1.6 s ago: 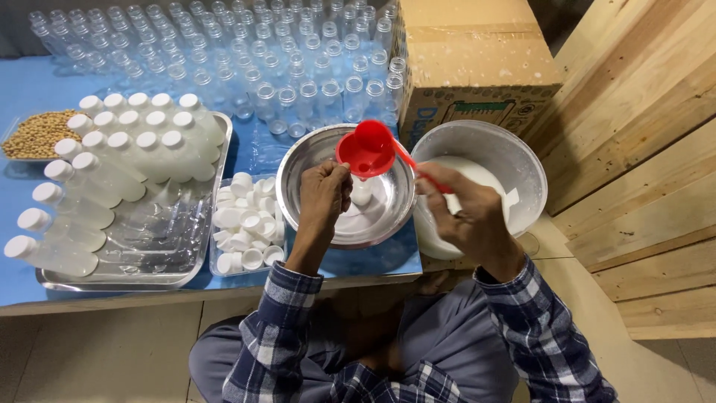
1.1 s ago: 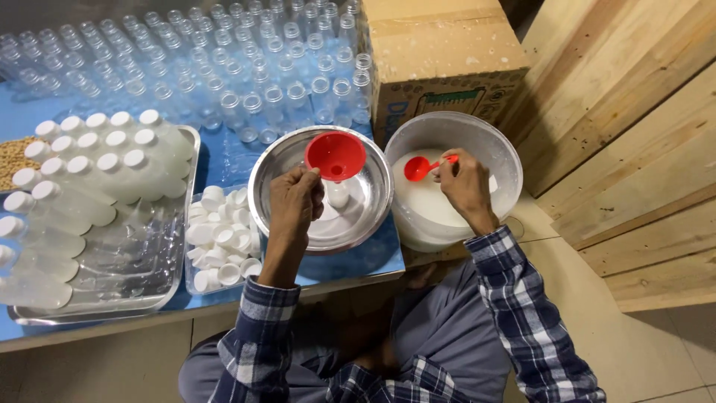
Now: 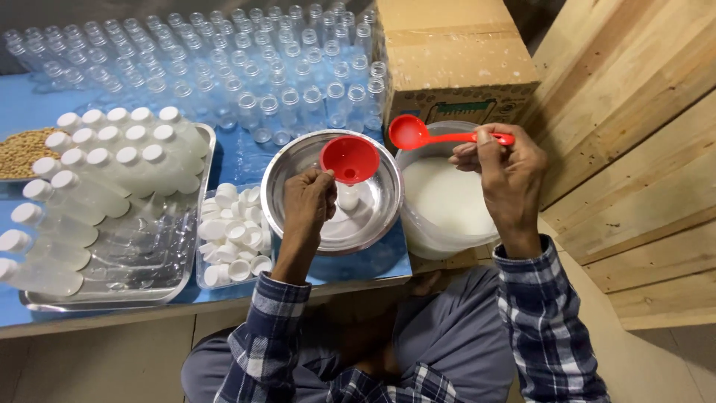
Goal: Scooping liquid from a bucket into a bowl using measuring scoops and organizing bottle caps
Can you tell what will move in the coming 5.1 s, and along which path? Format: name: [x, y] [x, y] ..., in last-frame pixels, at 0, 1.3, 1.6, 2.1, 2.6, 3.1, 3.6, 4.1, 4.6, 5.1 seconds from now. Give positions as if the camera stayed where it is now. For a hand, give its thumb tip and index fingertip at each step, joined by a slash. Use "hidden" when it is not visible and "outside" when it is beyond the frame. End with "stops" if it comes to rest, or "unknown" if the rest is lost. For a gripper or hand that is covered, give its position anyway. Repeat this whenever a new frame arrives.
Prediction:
red measuring scoop: [436, 138] [437, 176] [436, 176] [435, 177] [437, 174] [427, 136] [378, 158] [447, 171] [444, 178] [453, 160]
right hand: [486, 132]/[474, 134] [452, 170]/[448, 171] [451, 171]/[445, 171] [451, 172]/[446, 171] [456, 167]/[451, 168] [481, 130]/[468, 129] [401, 189]/[395, 172] [465, 166]/[461, 166] [455, 174]/[451, 171] [478, 154]/[472, 155]

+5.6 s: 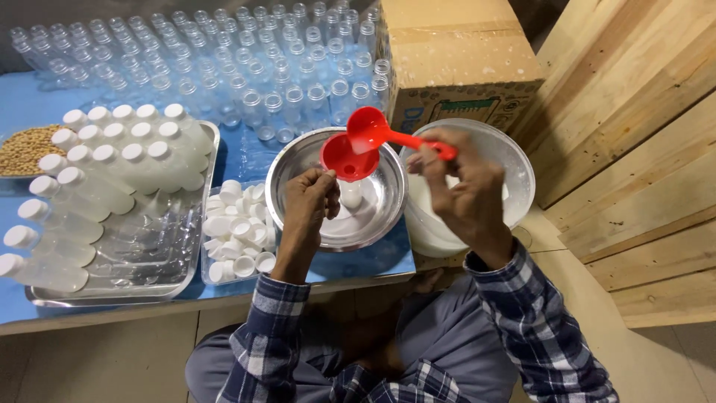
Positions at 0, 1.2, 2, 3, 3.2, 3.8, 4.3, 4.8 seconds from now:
red measuring scoop: [395, 137] [442, 171] [452, 155] [443, 145] [443, 172] [440, 177] [442, 140] [379, 167]
right hand: [423, 147]/[420, 135] [455, 168]/[451, 167] [478, 151]/[470, 151] [475, 149]/[469, 146] [466, 167]/[461, 167] [456, 173]/[451, 170] [489, 136]/[478, 136] [395, 187]/[386, 171]

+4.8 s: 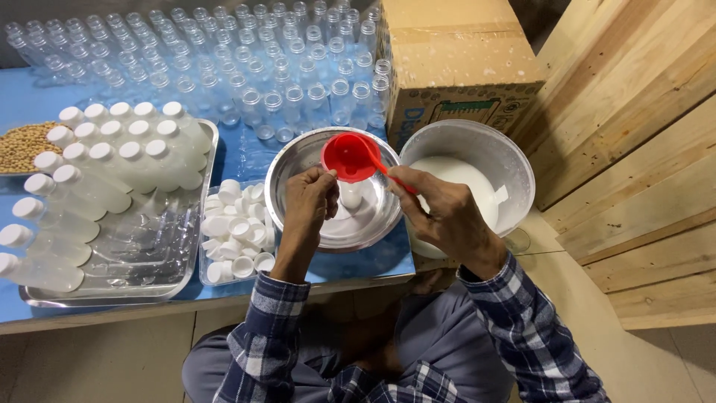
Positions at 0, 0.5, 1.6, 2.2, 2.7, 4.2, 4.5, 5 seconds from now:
red measuring scoop: [379, 166] [443, 157] [452, 157] [376, 167] [444, 174] [378, 167] [380, 170] [443, 174]
right hand: [395, 186]/[387, 170] [473, 157]/[467, 154] [488, 153]/[477, 155] [392, 189]/[385, 177] [466, 169]/[459, 170] [392, 188]/[387, 174] [396, 191]/[389, 179] [466, 167]/[461, 166]

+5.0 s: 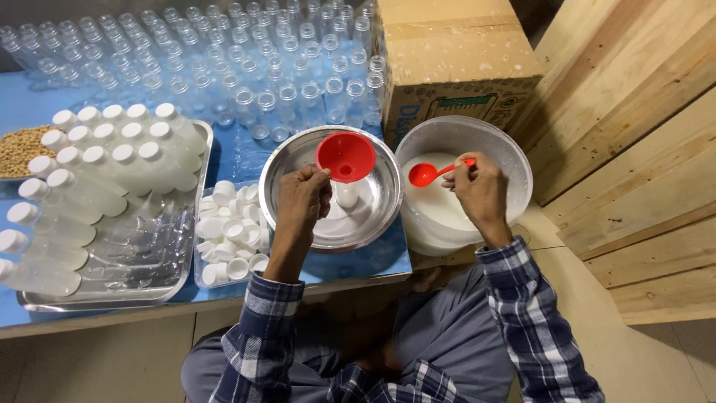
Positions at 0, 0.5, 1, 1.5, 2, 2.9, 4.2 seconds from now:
red measuring scoop: [439, 172] [435, 176] [434, 175] [437, 169] [441, 166] [383, 146] [435, 176]
right hand: [462, 164]/[456, 164] [452, 170]/[448, 169] [450, 169]/[447, 168] [449, 169]/[444, 163] [460, 162]/[455, 160] [416, 184]/[411, 166] [449, 171]/[447, 170]

